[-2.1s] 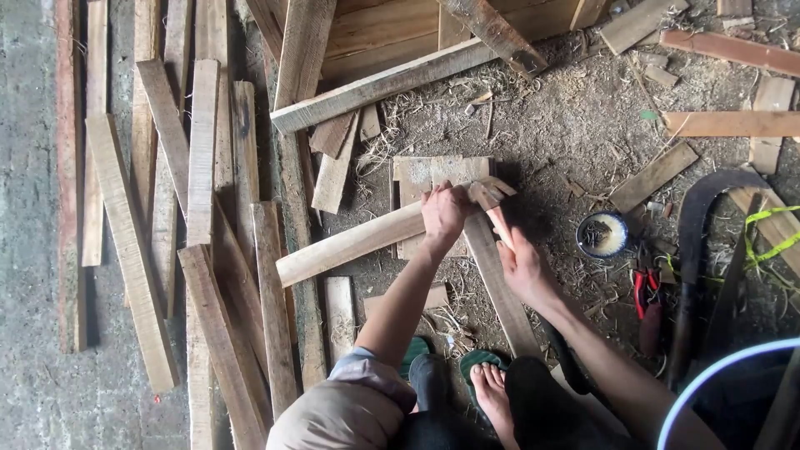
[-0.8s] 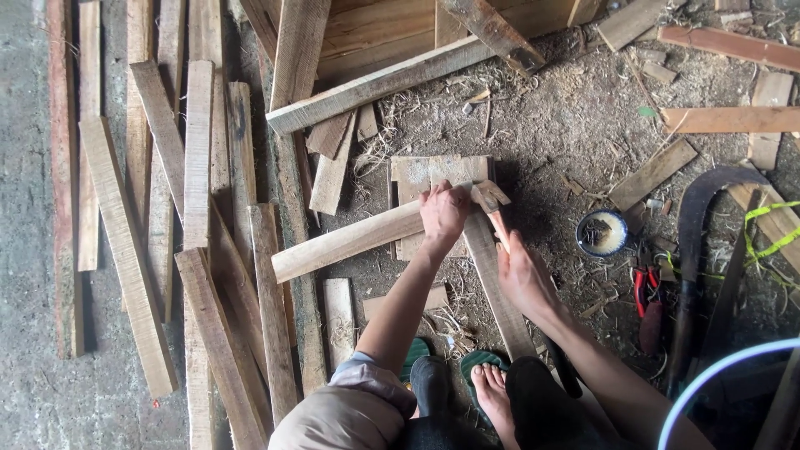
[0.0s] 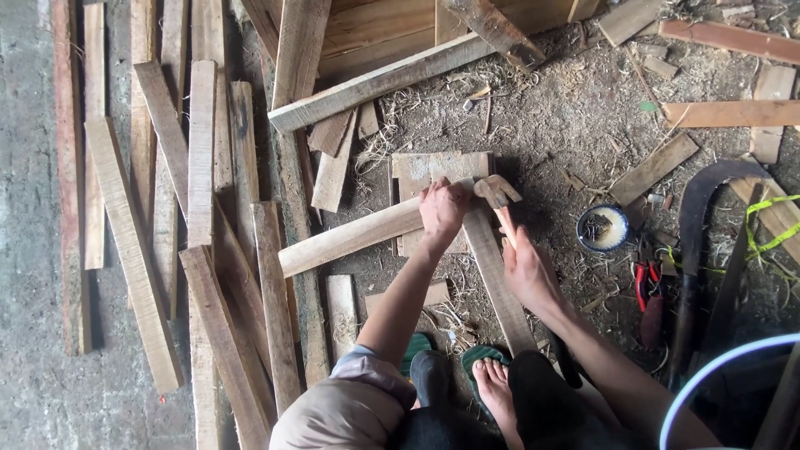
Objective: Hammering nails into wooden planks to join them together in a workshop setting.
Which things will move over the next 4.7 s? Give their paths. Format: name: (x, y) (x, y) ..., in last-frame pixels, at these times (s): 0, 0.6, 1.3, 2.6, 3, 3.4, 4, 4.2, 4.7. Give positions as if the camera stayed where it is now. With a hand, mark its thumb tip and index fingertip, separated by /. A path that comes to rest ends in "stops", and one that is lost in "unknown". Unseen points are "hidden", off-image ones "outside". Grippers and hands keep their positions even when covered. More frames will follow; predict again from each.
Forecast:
claw hammer: (505, 220) (498, 230) (495, 226) (488, 221) (487, 221) (488, 222) (535, 257) (533, 296) (526, 300)
left hand: (471, 196)/(465, 199) (464, 210)/(467, 204) (450, 232)/(460, 203) (439, 230)/(464, 203) (450, 239)/(464, 205) (448, 236)/(467, 203) (457, 237)/(466, 204) (456, 236)/(466, 203) (429, 232)/(429, 196)
right hand: (508, 251)/(509, 236) (498, 261)/(506, 252) (499, 255)/(501, 240) (494, 251)/(489, 207) (491, 254)/(482, 215) (492, 255)/(483, 214) (519, 284)/(540, 281) (506, 331)/(538, 316) (501, 331)/(528, 319)

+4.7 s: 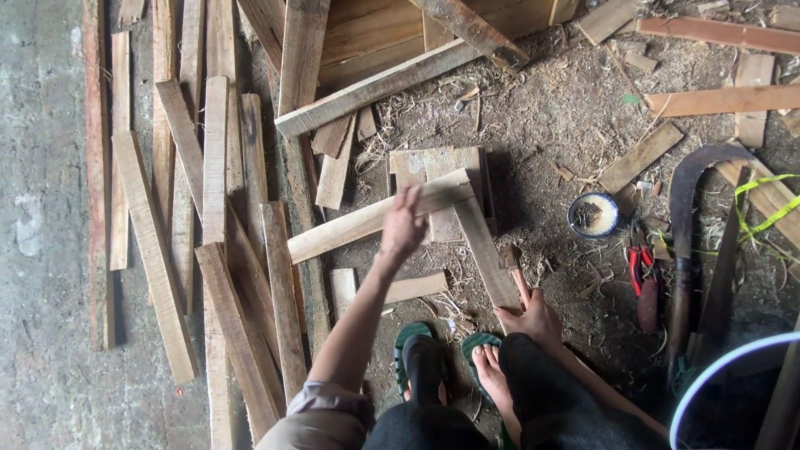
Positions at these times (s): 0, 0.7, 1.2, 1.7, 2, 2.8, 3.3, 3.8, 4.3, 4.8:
claw hammer: (520, 284) (541, 269) (536, 271) (535, 271) (539, 270) (540, 269) (552, 256) (540, 237) (525, 248) (513, 246)
short pale wooden plank: (379, 216) (400, 209) (396, 208) (385, 209) (395, 205) (393, 207) (391, 203) (389, 206) (387, 208) (380, 210)
long grey-brown wooden plank: (496, 281) (514, 275) (515, 276) (514, 274) (518, 273) (519, 271) (515, 267) (515, 267) (512, 258) (499, 252)
left hand: (425, 221)/(423, 187) (392, 227)/(400, 197) (388, 231)/(397, 196) (377, 234)/(393, 192) (389, 227)/(403, 189) (383, 233)/(397, 191) (382, 232)/(400, 187) (381, 231)/(400, 186) (382, 233)/(398, 187) (371, 230)/(392, 189)
right hand: (496, 314)/(523, 303) (519, 291)/(539, 291) (522, 288)/(538, 289) (524, 292)/(537, 289) (529, 290)/(542, 287) (529, 290)/(542, 288) (546, 274)/(549, 280) (517, 267)/(537, 258) (504, 276)/(527, 262) (493, 278)/(515, 268)

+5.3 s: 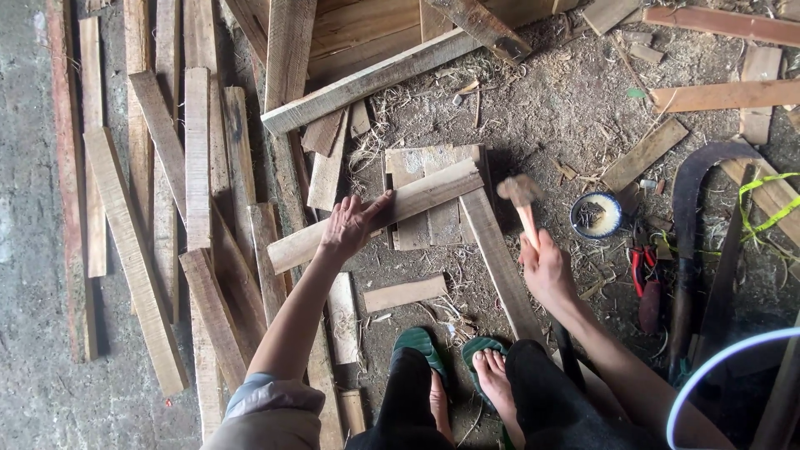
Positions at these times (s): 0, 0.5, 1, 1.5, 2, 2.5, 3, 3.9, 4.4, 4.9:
claw hammer: (528, 224) (500, 193) (497, 201) (473, 217) (475, 210) (518, 226) (545, 250) stops
long grey-brown wooden plank: (505, 274) (505, 274) (505, 274) (505, 274) (505, 274) (505, 274) (505, 274) (526, 270) stops
left hand: (363, 233)/(387, 194) (363, 235)/(386, 194) (364, 236)/(388, 194) (366, 236)/(389, 194) (364, 236)/(388, 195) (364, 233)/(388, 195) (364, 236)/(387, 194) (449, 182)/(450, 163) (460, 174)/(463, 166) (463, 173)/(465, 164)
right hand: (526, 247)/(525, 252) (499, 217)/(500, 216) (497, 221)/(504, 212) (485, 235)/(487, 229) (496, 230)/(492, 218) (522, 248)/(522, 241) (486, 221)/(491, 182) (472, 235)/(468, 181) (491, 234)/(472, 185) (491, 230)/(470, 185)

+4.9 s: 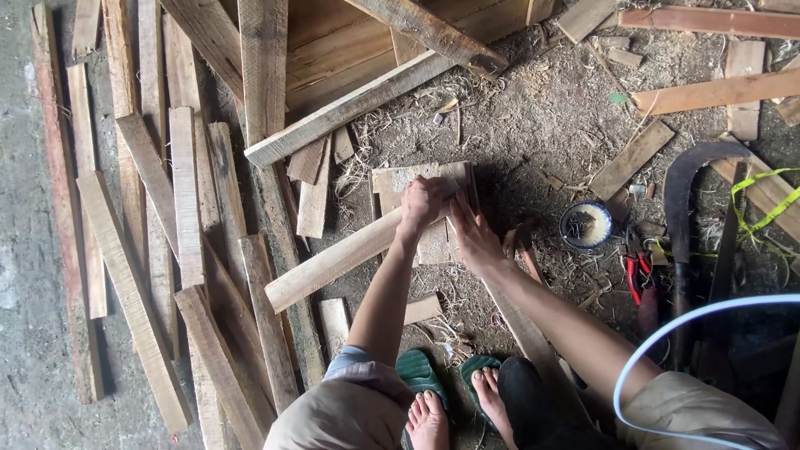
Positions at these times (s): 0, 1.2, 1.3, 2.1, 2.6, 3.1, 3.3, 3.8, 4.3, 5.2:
small metal nail: hidden hidden hidden hidden hidden hidden hidden (495, 170) (467, 189) (471, 187)
left hand: (449, 192)/(450, 182) (446, 196)/(454, 183) (443, 198)/(450, 184) (454, 242)/(460, 208) (456, 238)/(458, 207) (444, 239)/(460, 205) stops
right hand: (478, 251)/(453, 207) (473, 249)/(452, 209) (473, 249)/(453, 208) (461, 242)/(455, 194) (483, 182)/(474, 167) (493, 150)/(483, 148) (492, 154)/(491, 154) (498, 174)/(500, 170) (475, 192)/(470, 188) (475, 191)/(477, 183)

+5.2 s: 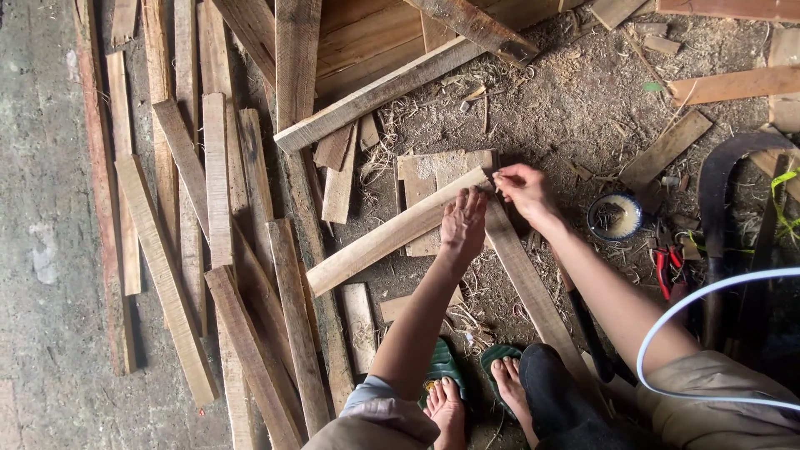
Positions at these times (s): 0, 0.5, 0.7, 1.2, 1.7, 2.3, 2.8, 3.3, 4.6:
small metal nail: (495, 179) (492, 180) (490, 181) (485, 182) (481, 183) (479, 185) (480, 185) (478, 187) (481, 179)
left hand: (470, 231)/(482, 196) (466, 232)/(483, 197) (465, 233)/(481, 197) (462, 234)/(481, 196) (448, 228)/(487, 197) (470, 233)/(485, 200) (481, 203)/(479, 188) (479, 193)/(479, 186) (479, 190)/(480, 187)
right hand: (499, 182)/(501, 174) (495, 174)/(495, 173) (534, 165)/(536, 162) (531, 168)/(526, 163) (482, 183)/(477, 181) (483, 185)/(478, 184) (480, 191)/(475, 193) (481, 192)/(479, 194) (497, 186)/(483, 175)

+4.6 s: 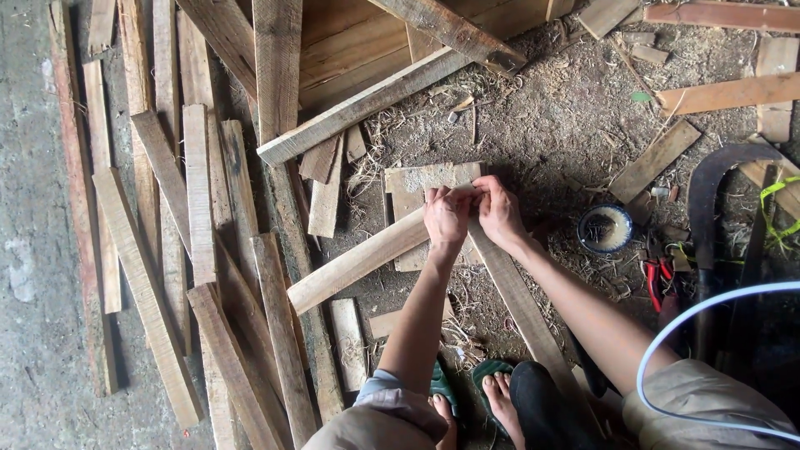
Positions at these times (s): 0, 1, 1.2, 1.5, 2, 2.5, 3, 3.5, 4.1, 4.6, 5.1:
claw hammer: hidden (549, 262) (550, 242) (497, 222) (489, 222) (491, 222) (495, 229) (494, 231) (490, 225) stops
right hand: (487, 197)/(473, 186) (556, 286)/(555, 275) (545, 265)/(549, 257) (503, 252)/(502, 217) (497, 251)/(496, 216) (505, 254)/(502, 218) (505, 259)/(500, 220) (501, 257)/(499, 222) (498, 254)/(497, 204) (497, 248)/(490, 203) (495, 250)/(486, 212)

